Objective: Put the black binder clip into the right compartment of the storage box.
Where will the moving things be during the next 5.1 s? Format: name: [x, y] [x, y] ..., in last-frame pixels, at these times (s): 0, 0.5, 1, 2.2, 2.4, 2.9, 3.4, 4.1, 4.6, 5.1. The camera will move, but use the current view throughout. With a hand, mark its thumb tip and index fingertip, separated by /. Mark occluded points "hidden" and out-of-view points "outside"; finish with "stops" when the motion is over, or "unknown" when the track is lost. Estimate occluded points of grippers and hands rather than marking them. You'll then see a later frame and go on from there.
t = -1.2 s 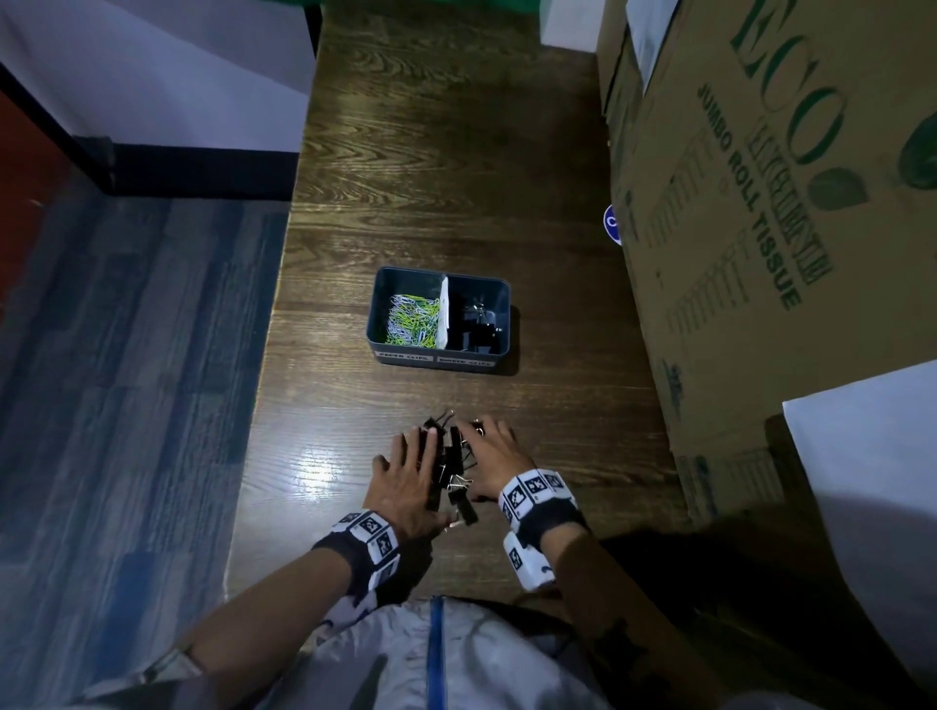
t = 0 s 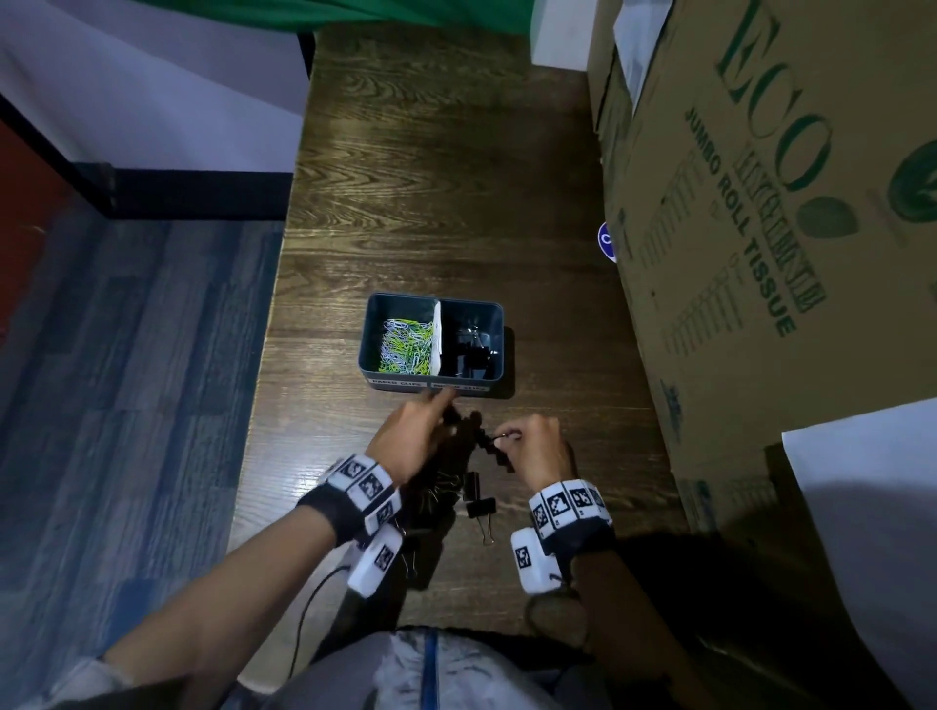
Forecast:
black binder clip: [488, 442] [492, 338] hidden hidden hidden hidden hidden hidden hidden hidden
black binder clip: hidden hidden [406, 512] [476, 358] [469, 354] hidden hidden hidden hidden hidden
black binder clip: [480, 509] [480, 509] [479, 511] [512, 423] [505, 368] hidden hidden hidden hidden hidden
black binder clip: hidden hidden hidden hidden hidden [416, 477] [423, 469] [431, 457] [473, 356] hidden
black binder clip: hidden hidden hidden hidden hidden [465, 492] [465, 492] [471, 482] [481, 459] [487, 473]
left hand: [448, 434]/[460, 400] [432, 422]/[439, 399] [394, 561]/[411, 463] [465, 374]/[473, 358] [458, 370]/[470, 338] [416, 526]/[413, 453] [419, 508]/[434, 423] [432, 493]/[437, 464] [481, 372]/[479, 347] [405, 526]/[394, 471]
right hand: [497, 441]/[494, 435] [487, 345]/[497, 322] [485, 542]/[484, 463] [498, 428]/[495, 408] [493, 378]/[492, 358] [465, 404]/[466, 376] [460, 520]/[449, 454] [462, 503]/[464, 479] [465, 513]/[469, 473] [470, 497]/[478, 463]

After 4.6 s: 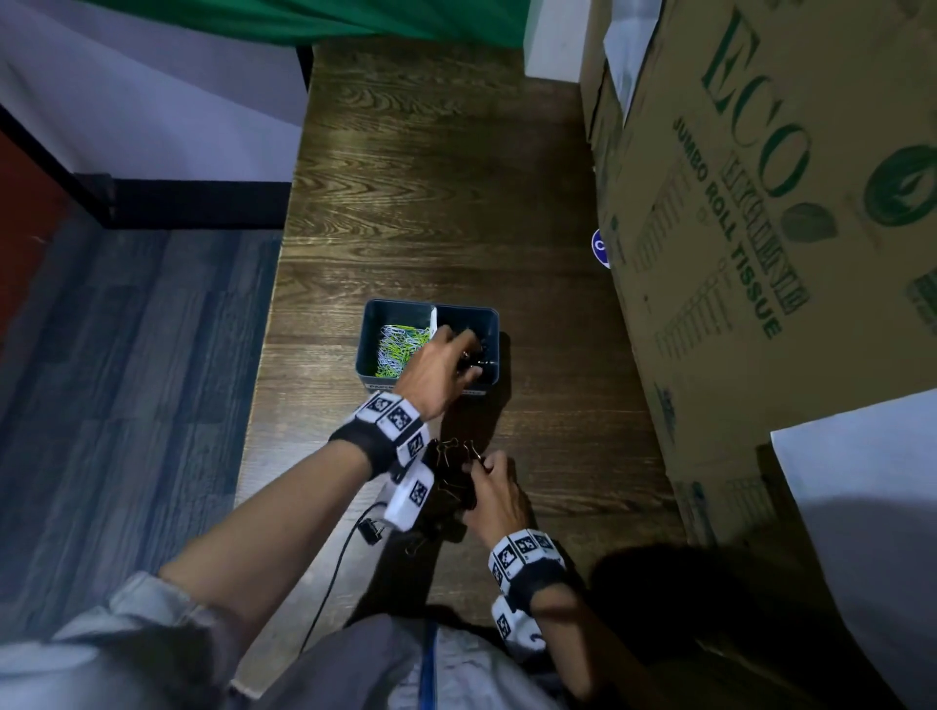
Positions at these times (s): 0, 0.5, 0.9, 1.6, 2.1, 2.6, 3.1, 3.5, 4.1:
black binder clip: [477, 463] [483, 477] [494, 357] hidden hidden hidden hidden hidden hidden
black binder clip: hidden [394, 496] [394, 504] [404, 461] [418, 479] [454, 346] hidden hidden hidden
black binder clip: hidden [476, 467] [476, 467] [454, 473] [470, 487] [489, 389] hidden hidden hidden
black binder clip: hidden hidden hidden hidden [446, 492] [446, 492] [446, 492] [432, 492] [478, 425]
black binder clip: hidden [430, 451] [430, 451] [430, 451] [430, 451] [429, 454] [428, 456] [418, 474] [422, 489]
left hand: [476, 376]/[474, 352] [402, 530]/[391, 475] [396, 528]/[395, 497] [425, 515]/[423, 447] [418, 506]/[420, 462] [463, 357]/[451, 331] [385, 501]/[424, 445] [408, 532]/[413, 472] [416, 529]/[418, 489]
right hand: [462, 516]/[465, 477] [467, 500]/[475, 467] [479, 371]/[496, 345] [458, 512]/[434, 474] [466, 498]/[461, 476] [477, 404]/[474, 385] [450, 476]/[438, 455] [449, 514]/[428, 494] [464, 441]/[462, 424]

